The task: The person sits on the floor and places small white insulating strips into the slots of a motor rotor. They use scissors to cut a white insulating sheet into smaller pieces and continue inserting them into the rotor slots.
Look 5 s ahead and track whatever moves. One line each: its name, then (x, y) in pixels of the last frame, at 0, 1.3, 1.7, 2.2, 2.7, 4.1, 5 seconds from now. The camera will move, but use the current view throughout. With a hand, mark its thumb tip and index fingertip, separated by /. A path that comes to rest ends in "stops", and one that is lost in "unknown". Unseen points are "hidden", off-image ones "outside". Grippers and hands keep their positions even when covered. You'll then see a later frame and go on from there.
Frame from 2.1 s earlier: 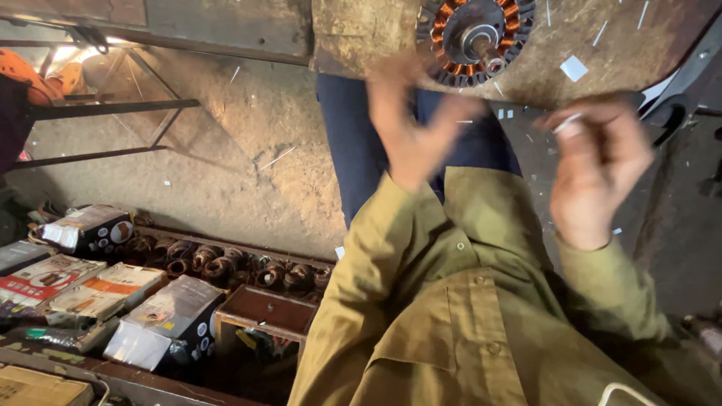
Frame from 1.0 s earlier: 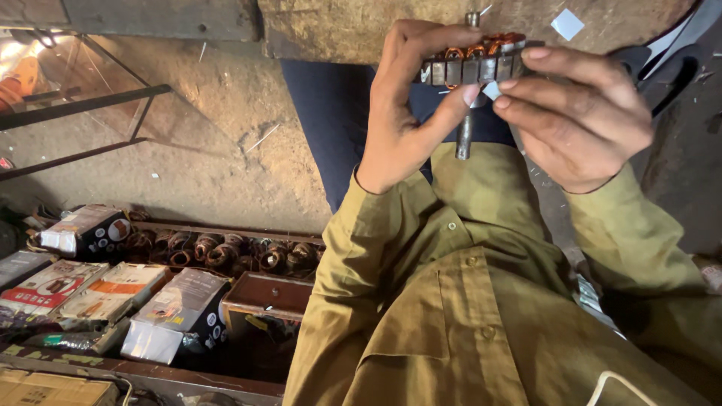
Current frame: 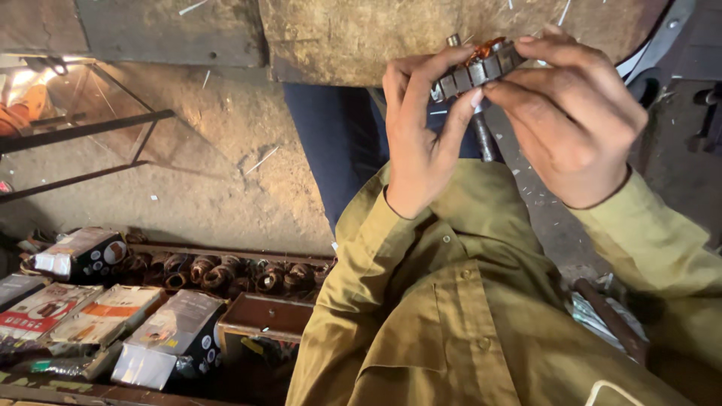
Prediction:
motor rotor with copper windings: (474, 70) (472, 98) (473, 96) (448, 21) (447, 20) (447, 20) (466, 78)
small white insulating piece: (542, 48) (542, 48) (542, 48) (542, 48) (502, 130) (525, 113) (488, 96)
left hand: (479, 96)/(461, 62) (465, 126)/(453, 87) (474, 119)/(456, 85) (428, 7)/outside (478, 142)/(477, 127) (469, 113)/(423, 87) (473, 102)/(461, 62)
right hand: (507, 87)/(499, 79) (487, 111)/(533, 69) (483, 111)/(527, 64) (533, 98)/(564, 60) (507, 133)/(516, 122) (528, 107)/(527, 104) (497, 111)/(501, 105)

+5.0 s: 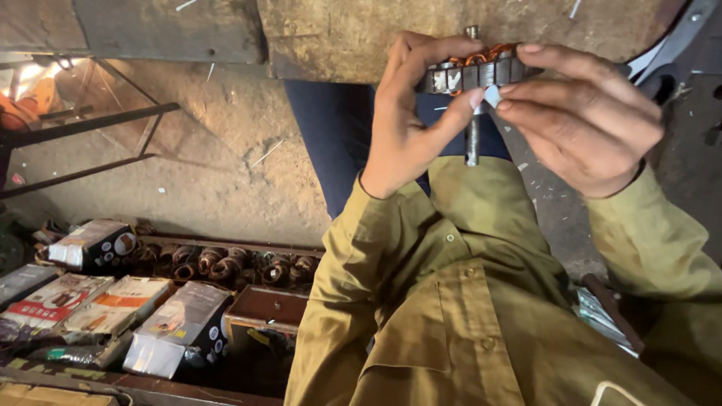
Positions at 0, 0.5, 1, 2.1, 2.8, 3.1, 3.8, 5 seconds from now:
motor rotor with copper windings: (472, 73) (479, 65) (486, 55) (480, 100) (476, 110) (479, 97) (488, 78) (464, 4)
small white insulating piece: (492, 96) (500, 79) (495, 85) hidden (494, 112) hidden hidden hidden
left hand: (478, 98)/(466, 56) (490, 92)/(473, 52) (495, 83)/(479, 44) (494, 146)/(470, 73) (505, 158)/(481, 99) (506, 146)/(476, 78) (489, 103)/(479, 66) outside
right hand: (503, 107)/(507, 102) (529, 90)/(512, 83) (523, 77)/(516, 72) (481, 125)/(511, 67) (495, 137)/(516, 99) (497, 121)/(524, 76) (525, 99)/(561, 55) (608, 90)/(641, 84)

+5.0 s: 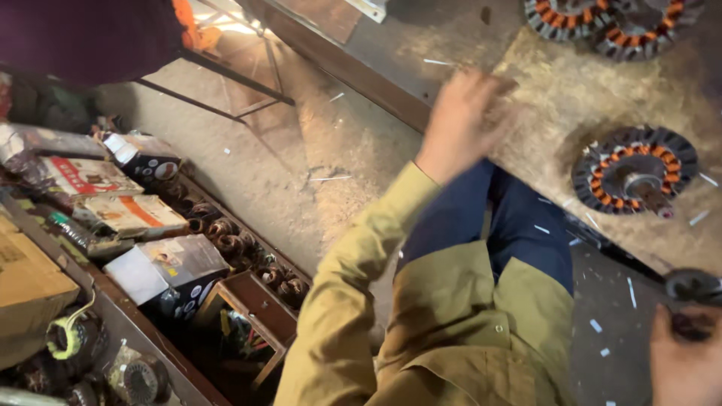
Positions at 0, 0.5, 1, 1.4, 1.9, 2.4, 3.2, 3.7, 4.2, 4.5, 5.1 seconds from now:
large black-handled scissors: (694, 295) (694, 295) (699, 276) (676, 314) (578, 330) (554, 348) (535, 329) (536, 322) (534, 317) (535, 309) (525, 296)
large white insulating sheet: hidden outside outside (525, 81) (578, 114) (594, 180) (605, 194) stops
right hand: (654, 302)/(684, 313) (675, 252)/(692, 253) (707, 250)/(718, 240) (699, 316)/(688, 293) (563, 340)/(575, 320) outside/(555, 382) (542, 386)/(550, 370) (545, 382)/(551, 366) (544, 376)/(549, 362) (548, 373)/(553, 363) (539, 361)/(546, 352)

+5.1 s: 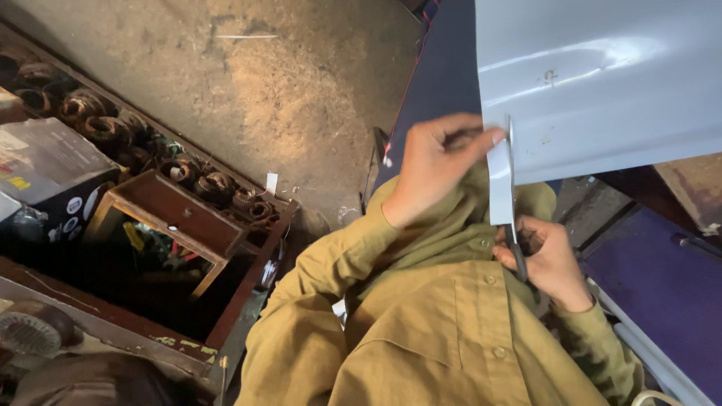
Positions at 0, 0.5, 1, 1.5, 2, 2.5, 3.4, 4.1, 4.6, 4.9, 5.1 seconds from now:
large black-handled scissors: (513, 203) (515, 194) (518, 181) (525, 145) (536, 112) (542, 70) (530, 53) (519, 30) (512, 13) outside outside
large white insulating sheet: (598, 85) (602, 79) (600, 79) (599, 71) (601, 57) (602, 45) (598, 24) (583, 11) (572, 9) outside (571, 1)
long white insulating strip: (500, 186) (500, 174) (501, 176) (504, 171) (514, 164) (523, 154) (513, 137) (508, 112) (506, 99) (500, 88) (498, 84)
left hand: (496, 136)/(496, 128) (499, 119)/(496, 112) (497, 114)/(497, 107) (497, 108)/(499, 102) (502, 85)/(502, 75) (503, 56)/(504, 48) (492, 32)/(496, 29) outside outside outside outside
right hand: (491, 251)/(498, 242) (491, 246)/(497, 236) (490, 241)/(496, 227) (498, 229)/(504, 207) (509, 209)/(512, 194) (520, 204)/(521, 184) (509, 177)/(518, 161) (514, 167)/(520, 156) (515, 154)/(522, 139) (504, 131)/(510, 116) (507, 137)/(513, 124)

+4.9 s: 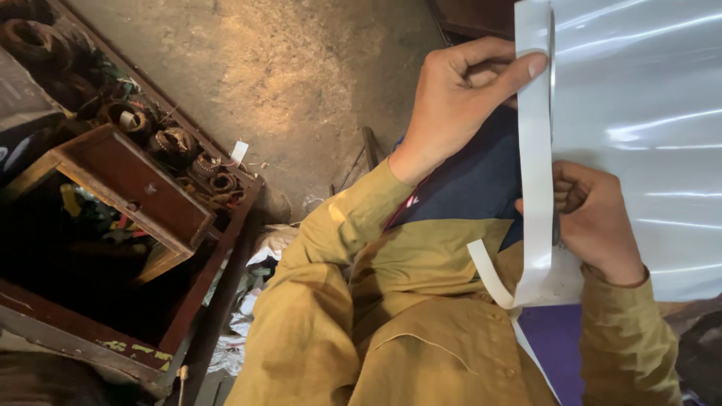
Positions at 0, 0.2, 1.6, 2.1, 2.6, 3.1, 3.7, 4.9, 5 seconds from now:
large black-handled scissors: (553, 85) (552, 82) hidden (573, 193) (556, 228) (497, 212) (489, 220) stops
long white insulating strip: (537, 180) (538, 177) hidden (542, 232) (483, 181) (522, 193) (531, 205) (530, 202) (528, 199)
left hand: (533, 65)/(539, 58) (532, 46)/(536, 36) unknown
right hand: (516, 204)/(523, 190) (516, 210)/(524, 199) (612, 180)/(630, 172) (519, 196)/(539, 184) (495, 242)/(501, 233) (450, 245)/(462, 225) (446, 251)/(455, 237) (450, 247)/(460, 233) (448, 247)/(455, 239)

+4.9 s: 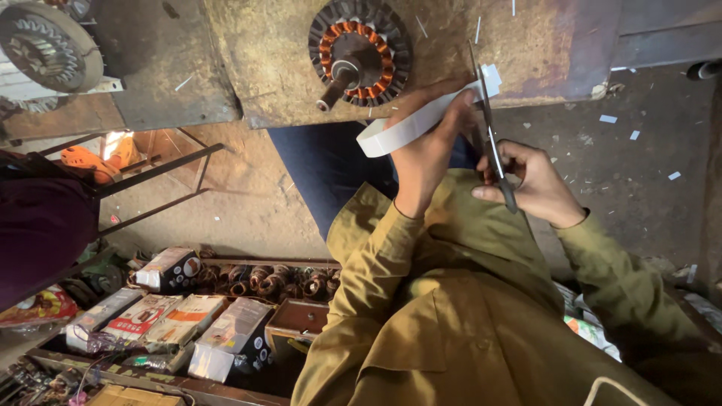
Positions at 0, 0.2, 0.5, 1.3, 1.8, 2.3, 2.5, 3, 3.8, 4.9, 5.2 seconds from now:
large black-handled scissors: (491, 130) (491, 130) (492, 136) (489, 127) (490, 129) (492, 127) (491, 127) (490, 124) (491, 128) outside outside
long white insulating strip: (408, 129) (406, 128) (406, 130) (409, 127) (411, 127) (415, 123) (415, 123) (411, 123) (404, 127) (321, 38) (291, 6)
right hand: (478, 195)/(484, 172) (484, 194)/(488, 180) (481, 197)/(483, 174) (477, 189)/(484, 177) (479, 192)/(484, 179) (480, 194)/(487, 180) (479, 194)/(486, 173) (476, 192)/(484, 176) (479, 194)/(488, 177) (594, 74)/(652, 36) (573, 77)/(607, 48)

